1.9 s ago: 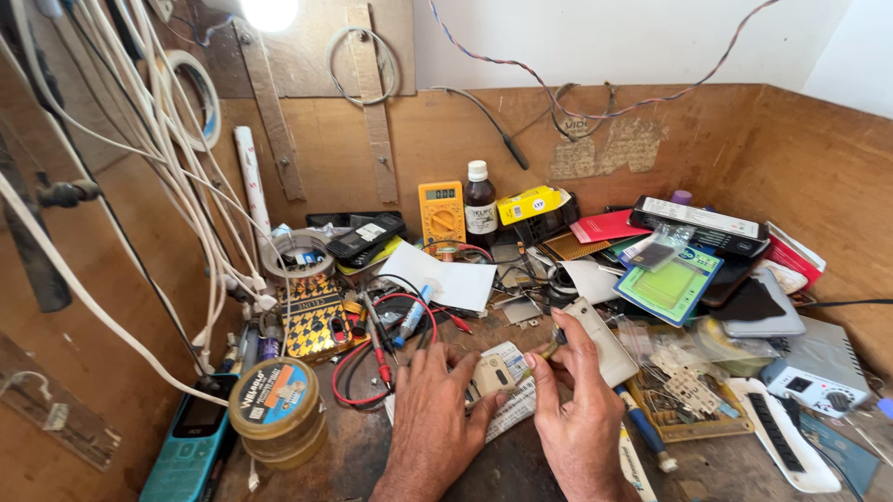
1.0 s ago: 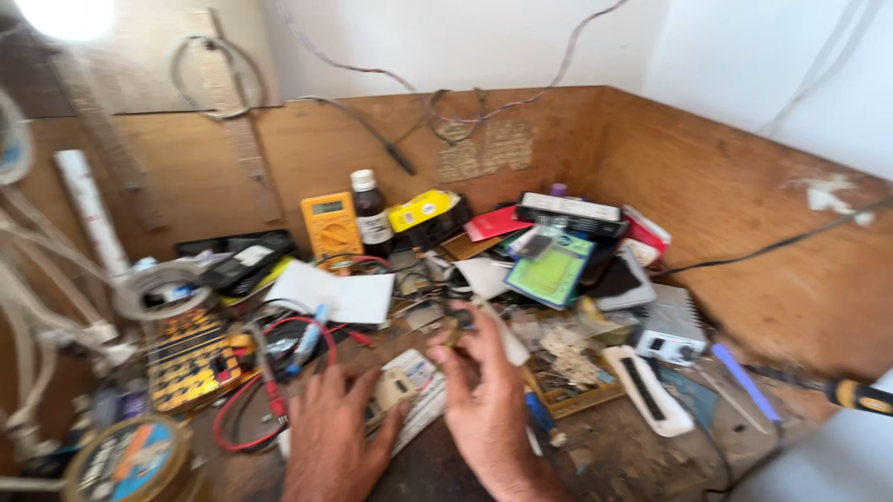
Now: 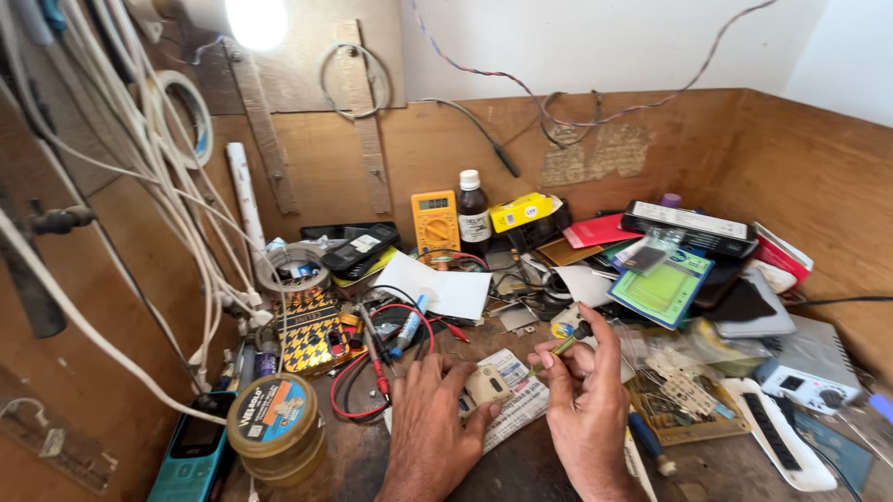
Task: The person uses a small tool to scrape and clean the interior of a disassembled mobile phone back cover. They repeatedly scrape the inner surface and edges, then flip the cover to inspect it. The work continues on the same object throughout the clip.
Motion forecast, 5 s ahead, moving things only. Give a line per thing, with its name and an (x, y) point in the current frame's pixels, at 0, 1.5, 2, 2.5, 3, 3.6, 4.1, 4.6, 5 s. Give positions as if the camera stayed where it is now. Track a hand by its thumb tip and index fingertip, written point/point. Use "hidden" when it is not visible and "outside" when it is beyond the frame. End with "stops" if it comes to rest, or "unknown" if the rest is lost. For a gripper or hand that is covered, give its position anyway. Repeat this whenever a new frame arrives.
small yellow-green screwdriver: (555, 353) (523, 358) (534, 355) (529, 359) (530, 346) (525, 354) (525, 360) (531, 353) (544, 355)
left hand: (494, 411)/(472, 362) (493, 416)/(468, 371) (491, 420)/(454, 346) (489, 417)/(458, 352) (491, 414)/(461, 361) (493, 418)/(468, 372) stops
right hand: (548, 357)/(584, 310) (511, 370)/(521, 315) (521, 364)/(538, 312) (530, 354)/(538, 306) (513, 356)/(527, 308) (533, 348)/(534, 305) (520, 341)/(526, 300) (536, 351)/(545, 300) (549, 348)/(571, 298)

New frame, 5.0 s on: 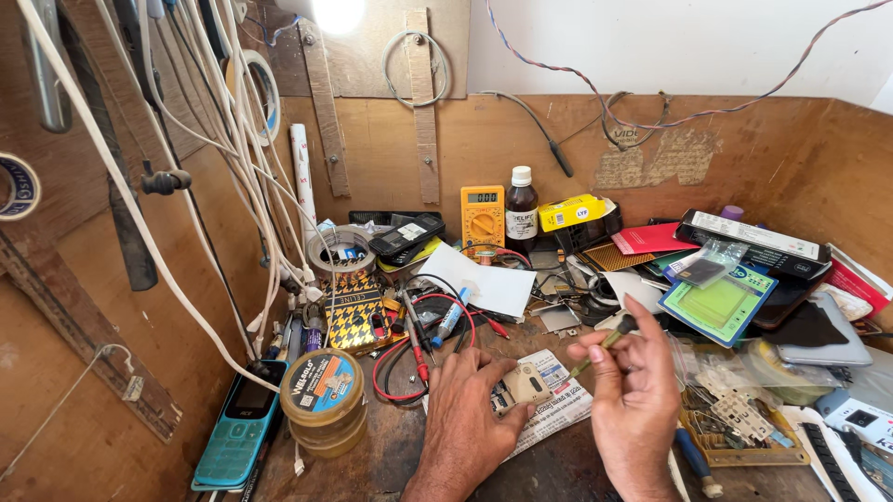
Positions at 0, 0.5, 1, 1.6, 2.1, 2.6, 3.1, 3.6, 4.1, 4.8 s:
gold mobile phone body: (511, 389) (514, 380) (510, 327) (514, 338) (508, 384) (541, 401) (524, 388) stops
small yellow-green screwdriver: (592, 357) (593, 352) (594, 351) (596, 347) (599, 344) (609, 343) (598, 338) (573, 329) (553, 323) (550, 320)
left hand: (532, 411)/(512, 359) (530, 414)/(509, 350) (496, 335)/(521, 309) (492, 350)/(523, 321) (520, 370)/(523, 351) (571, 424)/(539, 372) (538, 412)/(510, 364) stops
right hand: (597, 351)/(626, 302) (591, 351)/(612, 303) (591, 348)/(616, 302) (590, 347)/(614, 303) (594, 345)/(633, 306) (606, 344)/(650, 306) (592, 340)/(629, 300) (569, 327)/(598, 284) (542, 326)/(561, 283) (534, 337)/(552, 278)

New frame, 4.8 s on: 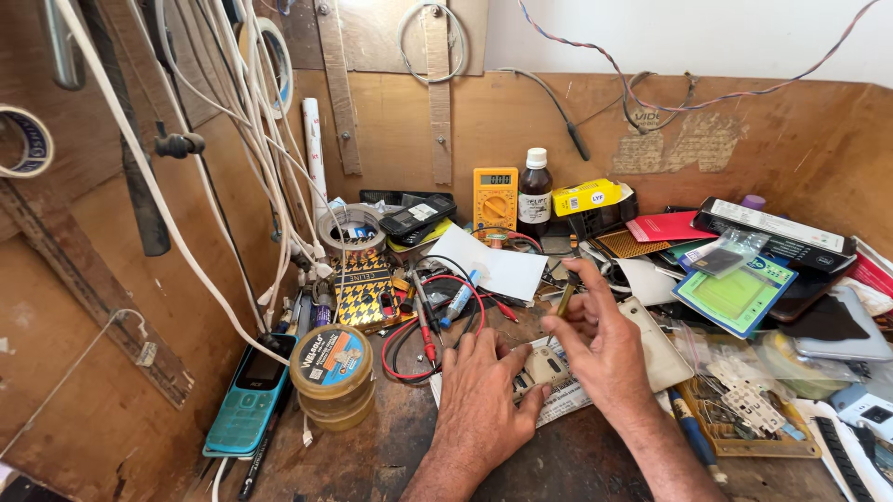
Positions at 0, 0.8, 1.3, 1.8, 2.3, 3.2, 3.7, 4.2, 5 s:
gold mobile phone body: (532, 371) (530, 374) (535, 371) (533, 374) (533, 376) (535, 374) (537, 373) (536, 374) (515, 311)
small yellow-green screwdriver: (562, 304) (564, 306) (566, 308) (568, 302) (569, 316) (571, 307) (574, 314) (574, 308) (593, 315)
left hand: (545, 395)/(525, 347) (544, 397)/(525, 351) (546, 395)/(527, 349) (545, 396)/(524, 350) (546, 398)/(527, 350) (547, 396)/(528, 349) (549, 397)/(529, 350) (548, 399)/(526, 351) (516, 326)/(518, 300)
right hand: (545, 321)/(567, 262) (546, 316)/(571, 264) (555, 319)/(572, 261) (555, 315)/(578, 264) (565, 304)/(580, 267) (565, 308)/(584, 266) (571, 304)/(585, 261) (572, 314)/(592, 264) (590, 314)/(617, 269)

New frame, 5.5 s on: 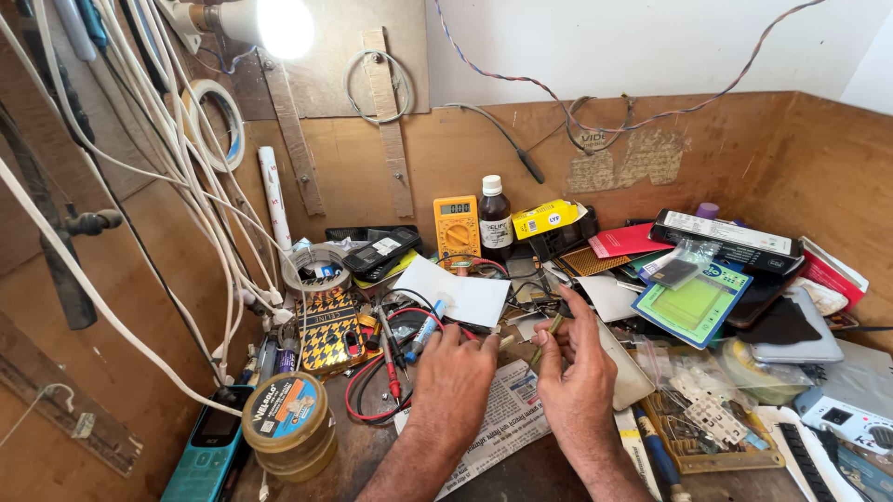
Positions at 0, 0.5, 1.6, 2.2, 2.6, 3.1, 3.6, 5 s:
gold mobile phone body: (481, 349) (456, 368) (422, 369) (454, 384) (462, 384) (461, 385) (465, 386) (431, 369)
small yellow-green screwdriver: (546, 339) (553, 321) (628, 317) (743, 297) (525, 350) (520, 358) (522, 361) (515, 366)
folded newspaper: (487, 423) (487, 423) (539, 359) (665, 273) (675, 277) stops
left hand: (471, 372)/(487, 336) (461, 372)/(453, 342) (416, 352)/(419, 342) (443, 394)/(442, 360) (447, 391)/(453, 360) (447, 394)/(451, 360) (446, 401)/(455, 362) (427, 370)/(415, 351)
right hand: (544, 337)/(564, 293) (546, 330)/(570, 295) (592, 332)/(604, 344) (705, 277)/(714, 287) (497, 349)/(490, 345) (495, 361)/(490, 354) (500, 356)/(494, 350) (488, 384)/(506, 364)

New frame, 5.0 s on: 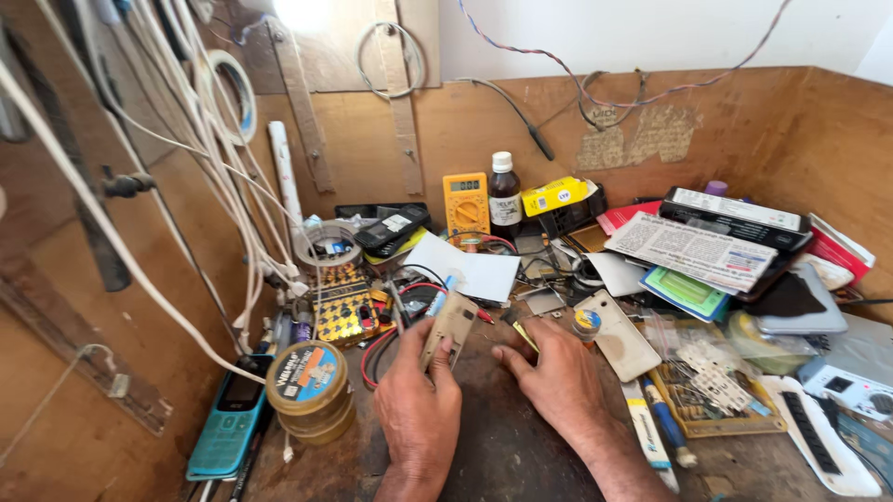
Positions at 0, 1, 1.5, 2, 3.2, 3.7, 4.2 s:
gold mobile phone body: (446, 337) (482, 335) (482, 339) stops
small yellow-green screwdriver: (527, 336) (545, 304) (506, 315) (481, 324) stops
left hand: (442, 339)/(430, 320) (460, 323)/(472, 290) stops
right hand: (500, 353)/(518, 335) (547, 307)/(567, 284) (499, 327)/(522, 280) (473, 339)/(489, 291) (504, 319)/(513, 281) (497, 326)/(512, 273) (488, 319)/(503, 277)

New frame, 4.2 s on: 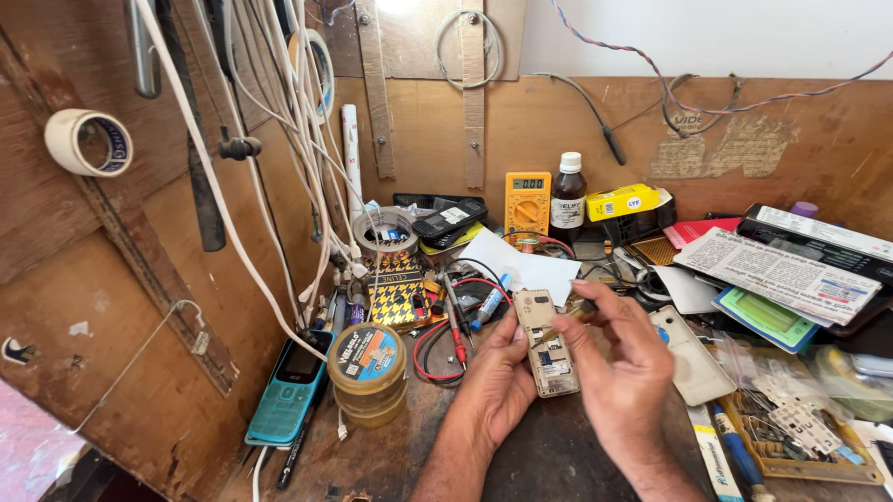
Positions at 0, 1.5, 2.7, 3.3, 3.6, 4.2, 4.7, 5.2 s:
gold mobile phone body: (546, 343) (547, 341) (548, 315) (540, 320) (530, 347) stops
small yellow-green screwdriver: (558, 326) (565, 318) (633, 307) (626, 316) (616, 313) (581, 321) (569, 324) (567, 327)
left hand: (524, 327)/(532, 294) (526, 324)/(536, 293) (550, 304)/(545, 310) (542, 307)/(542, 306) (528, 336)/(534, 316) stops
right hand: (559, 321)/(580, 280) (563, 314)/(586, 270) (630, 313)/(661, 270) (628, 316)/(657, 272) (618, 313)/(651, 267) (579, 323)/(603, 276) (568, 328)/(579, 281) (564, 327)/(577, 282)

